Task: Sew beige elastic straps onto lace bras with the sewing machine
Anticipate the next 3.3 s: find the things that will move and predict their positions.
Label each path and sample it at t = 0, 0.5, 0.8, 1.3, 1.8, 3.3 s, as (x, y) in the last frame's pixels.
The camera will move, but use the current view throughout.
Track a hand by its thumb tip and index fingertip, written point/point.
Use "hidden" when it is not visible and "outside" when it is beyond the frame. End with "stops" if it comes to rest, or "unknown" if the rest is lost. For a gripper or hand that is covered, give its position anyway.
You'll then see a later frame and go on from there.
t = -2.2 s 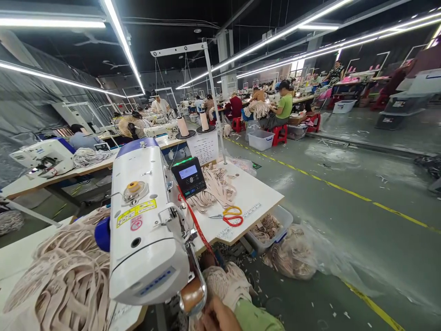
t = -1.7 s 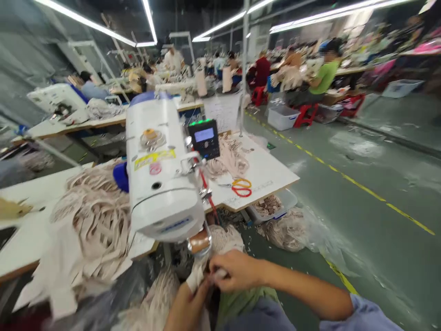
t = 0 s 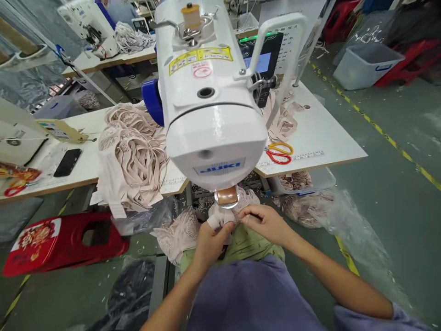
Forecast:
beige lace bra with straps: (222, 218) (223, 214) (223, 216) (223, 218) (223, 216) (204, 204)
left hand: (237, 221)/(235, 225) (236, 222)/(237, 221) (237, 224)/(238, 223) (236, 223)/(231, 231) (237, 215)/(230, 222) (222, 211)/(232, 195)
right hand: (242, 219)/(238, 221) (242, 220)/(243, 217) (242, 222)/(242, 219) (238, 225)/(237, 225) (236, 218)/(239, 223) (235, 192)/(230, 191)

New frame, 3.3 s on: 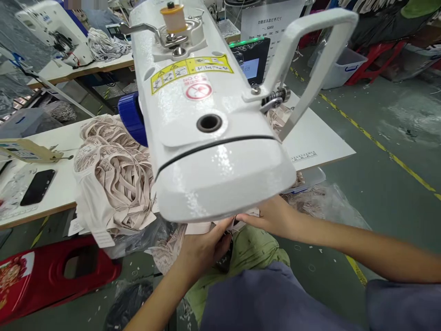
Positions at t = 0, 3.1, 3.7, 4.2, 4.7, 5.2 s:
beige lace bra with straps: (203, 227) (211, 234) (220, 227) (274, 260) (241, 248) (234, 245)
left hand: (223, 231)/(233, 212) (230, 230)/(225, 207) (239, 238)/(217, 217) (258, 280)/(266, 252) (240, 237)/(240, 250) (233, 240)/(237, 257)
right hand: (237, 210)/(231, 208) (236, 184)/(231, 176) (246, 209)/(241, 203) (265, 245)/(259, 254) (246, 233)/(236, 231) (238, 238)/(236, 238)

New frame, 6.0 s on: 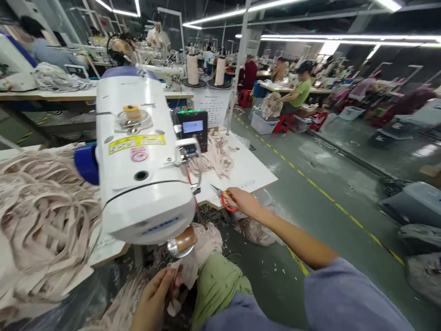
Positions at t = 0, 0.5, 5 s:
beige lace bra with straps: (189, 265) (177, 281) (168, 265)
red and yellow scissors: (225, 198) (212, 279) (218, 177)
left hand: (176, 266)/(178, 283) (183, 265)/(185, 278) (190, 269)/(183, 241)
right hand: (229, 200)/(227, 198) (223, 278)/(214, 268) (193, 214)/(189, 213)

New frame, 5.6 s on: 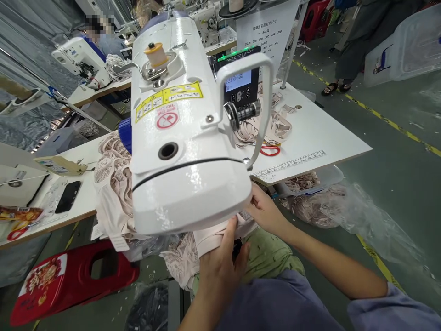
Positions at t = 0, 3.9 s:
beige lace bra with straps: (219, 234) (287, 271)
left hand: (242, 242)/(233, 215) (264, 237)/(273, 237)
right hand: (237, 198)/(234, 195) (285, 209)/(286, 208)

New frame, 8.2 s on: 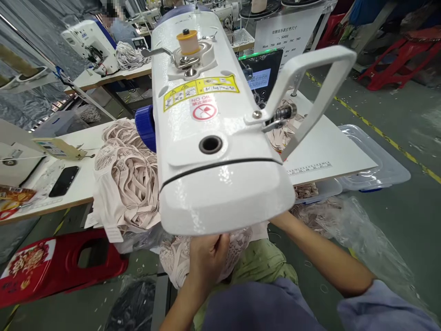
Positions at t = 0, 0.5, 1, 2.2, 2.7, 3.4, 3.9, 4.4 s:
beige lace bra with straps: (238, 244) (238, 245) (238, 246) (240, 237) (304, 271) (240, 247) (243, 269) (238, 281)
left hand: (224, 230)/(231, 223) (221, 230)/(226, 237) (212, 225)/(215, 235) (218, 223)/(215, 228) (285, 289)/(279, 298) (195, 234)/(199, 225) (235, 255)/(235, 263) (228, 267)/(236, 267)

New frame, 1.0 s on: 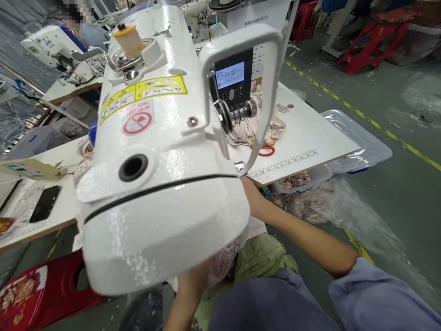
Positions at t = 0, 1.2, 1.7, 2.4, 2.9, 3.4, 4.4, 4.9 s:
beige lace bra with straps: (231, 250) (232, 240) (299, 264) (235, 248) (238, 273) (234, 286) (234, 289) (241, 278)
left hand: (202, 232)/(207, 241) (208, 229)/(206, 233) (283, 285)/(278, 294) (189, 241)/(193, 231) (228, 259)/(230, 266) (222, 273)/(231, 271) (224, 258)/(229, 261) (225, 262)/(231, 259)

